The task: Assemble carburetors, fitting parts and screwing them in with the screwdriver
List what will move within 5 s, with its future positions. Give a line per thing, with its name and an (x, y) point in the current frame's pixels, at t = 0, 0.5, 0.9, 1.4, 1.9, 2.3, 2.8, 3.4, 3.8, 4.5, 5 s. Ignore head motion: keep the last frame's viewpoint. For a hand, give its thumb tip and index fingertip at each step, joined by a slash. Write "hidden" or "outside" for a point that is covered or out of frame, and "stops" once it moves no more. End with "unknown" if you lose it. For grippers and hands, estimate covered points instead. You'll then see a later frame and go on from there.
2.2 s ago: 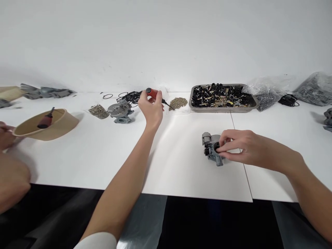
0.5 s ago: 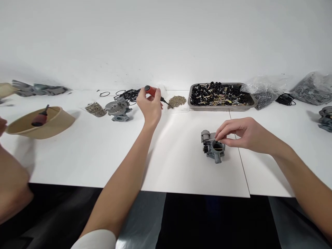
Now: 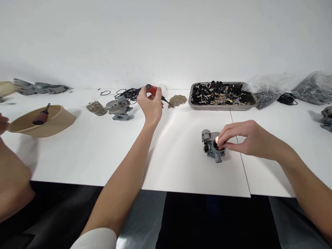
red-handled screwdriver: (157, 93) (156, 93) (157, 93) (157, 93) (156, 93) (156, 93) (154, 92) (154, 92) (155, 92) (154, 92) (150, 87)
small brass valve disc: (217, 140) (217, 140) (217, 137) (219, 134) (224, 137) (219, 147) stops
left hand: (161, 86)/(157, 92) (161, 86)/(157, 92) (161, 86)/(158, 93) (161, 85)/(158, 93) (159, 85)/(157, 92) (160, 86)/(156, 91) (159, 83)/(155, 91) (160, 82)/(156, 91) (160, 84)/(155, 91) (160, 84)/(155, 91) (152, 75)/(150, 85)
right hand: (223, 145)/(220, 150) (223, 145)/(219, 151) (219, 138)/(212, 133) (217, 136)/(213, 123) (222, 137)/(222, 135) (222, 146)/(220, 148) (223, 151)/(221, 151) (219, 146)/(218, 148) (216, 143)/(217, 144) (215, 145)/(218, 146) (216, 128)/(215, 126)

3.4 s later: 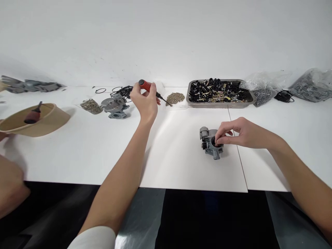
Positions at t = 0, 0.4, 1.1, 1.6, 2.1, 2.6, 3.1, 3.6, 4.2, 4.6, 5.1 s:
red-handled screwdriver: (151, 89) (151, 89) (151, 89) (146, 84) (185, 99) (190, 103) (190, 103) (189, 102) (189, 103) (190, 101) (203, 69)
left hand: (156, 79)/(152, 88) (156, 80)/(152, 88) (157, 81)/(152, 88) (148, 71)/(146, 81) (187, 88)/(183, 97) (193, 92)/(187, 101) (193, 91)/(187, 100) (192, 90)/(187, 100) (193, 90)/(187, 100) (195, 90)/(189, 98) (220, 56)/(213, 61)
right hand: (217, 143)/(216, 145) (213, 140)/(214, 141) (213, 142)/(216, 143) (214, 125)/(213, 123) (212, 127)/(213, 123) (213, 126)/(212, 128) (213, 125)/(213, 126) (212, 127)/(211, 124) (213, 126)/(214, 127) (213, 125)/(214, 126) (216, 127)/(213, 124)

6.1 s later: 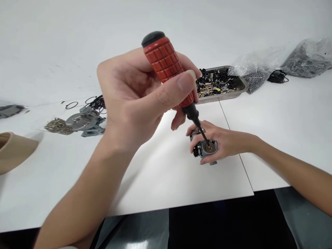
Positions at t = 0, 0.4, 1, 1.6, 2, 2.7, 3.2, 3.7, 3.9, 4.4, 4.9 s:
red-handled screwdriver: (179, 86) (189, 94) (211, 96) (200, 100) (198, 97) (208, 97) (212, 95) (218, 96) (218, 95) (227, 98) (215, 96)

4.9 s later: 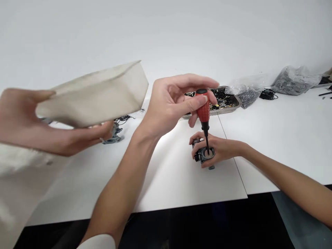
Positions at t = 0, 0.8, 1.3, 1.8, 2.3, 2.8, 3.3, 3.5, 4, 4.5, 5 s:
red-handled screwdriver: (204, 116) (200, 123) (212, 128) (209, 119) (212, 121) (205, 120) (201, 119) (200, 120) (200, 119) (204, 119) (190, 116)
gray carburetor with black lever: (204, 153) (207, 156) (212, 160) (212, 160) (210, 156) (208, 157) stops
left hand: (212, 100)/(218, 90) (208, 106)/(205, 99) (228, 113)/(205, 99) (220, 116)/(209, 90) (225, 109)/(223, 97) (216, 105)/(213, 93) (211, 105)/(207, 89) (212, 104)/(210, 95) (202, 104)/(205, 91) (214, 108)/(213, 98) (181, 97)/(180, 90)
right hand: (202, 168)/(195, 160) (210, 168)/(194, 150) (203, 105)/(198, 114) (215, 140)/(210, 129) (206, 162)/(205, 149) (206, 162)/(206, 150) (206, 162)/(207, 151) (206, 162)/(208, 152) (206, 161)/(207, 151) (206, 161)/(205, 150) (208, 161)/(204, 151)

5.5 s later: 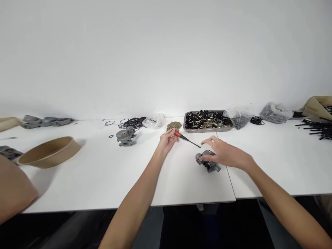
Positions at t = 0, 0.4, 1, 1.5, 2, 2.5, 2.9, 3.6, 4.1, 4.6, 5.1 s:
red-handled screwdriver: (183, 137) (182, 139) (186, 138) (189, 138) (188, 138) (188, 138) (188, 138) (184, 138) (194, 138) stops
gray carburetor with black lever: (209, 161) (217, 157) (291, 130) (288, 129) stops
gray carburetor body: (126, 136) (126, 136) (126, 136) (126, 136) (126, 136) (126, 136) (126, 136) (126, 136) (126, 136) (130, 141) (203, 157)
left hand: (176, 130)/(176, 129) (176, 132)/(176, 130) (176, 132)/(177, 130) (177, 132)/(178, 130) (177, 132)/(177, 130) (176, 132)/(177, 130) (176, 132)/(177, 130) (178, 131)/(177, 131) (172, 133)/(169, 130) (139, 132)/(126, 133) (201, 151)/(198, 149)
right hand: (201, 162)/(201, 152) (207, 157)/(213, 155) (282, 126)/(287, 122) (281, 129)/(285, 122) (282, 126)/(287, 120) (282, 125)/(287, 119) (281, 126)/(288, 119) (253, 118)/(251, 113) (213, 140)/(211, 140) (215, 138)/(214, 141) (217, 137)/(216, 140)

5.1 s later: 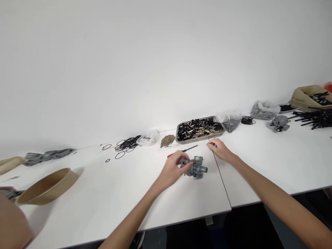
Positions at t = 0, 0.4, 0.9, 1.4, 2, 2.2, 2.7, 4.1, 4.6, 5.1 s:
gray carburetor body: (194, 167) (202, 176) (199, 176) (199, 176) (199, 176) (199, 176) (199, 176) (198, 179) (198, 182) (197, 182)
brass shaft with black lever: hidden hidden hidden hidden (180, 139) (179, 142) (179, 144) (174, 183) (180, 185) (181, 184)
left hand: (191, 162)/(187, 160) (198, 177)/(196, 172) (187, 143)/(186, 145) (186, 144)/(184, 146) (184, 142)/(181, 137) (185, 144)/(182, 140) (185, 143)/(181, 142) (173, 178)/(170, 183) (178, 181)/(174, 187) (178, 179)/(175, 186)
right hand: (208, 144)/(208, 147) (208, 144)/(208, 147) (210, 140)/(208, 139) (200, 129)/(199, 129) (182, 140)/(182, 139) (182, 141)/(181, 141) (206, 133)/(205, 131) (184, 164)/(187, 175) stops

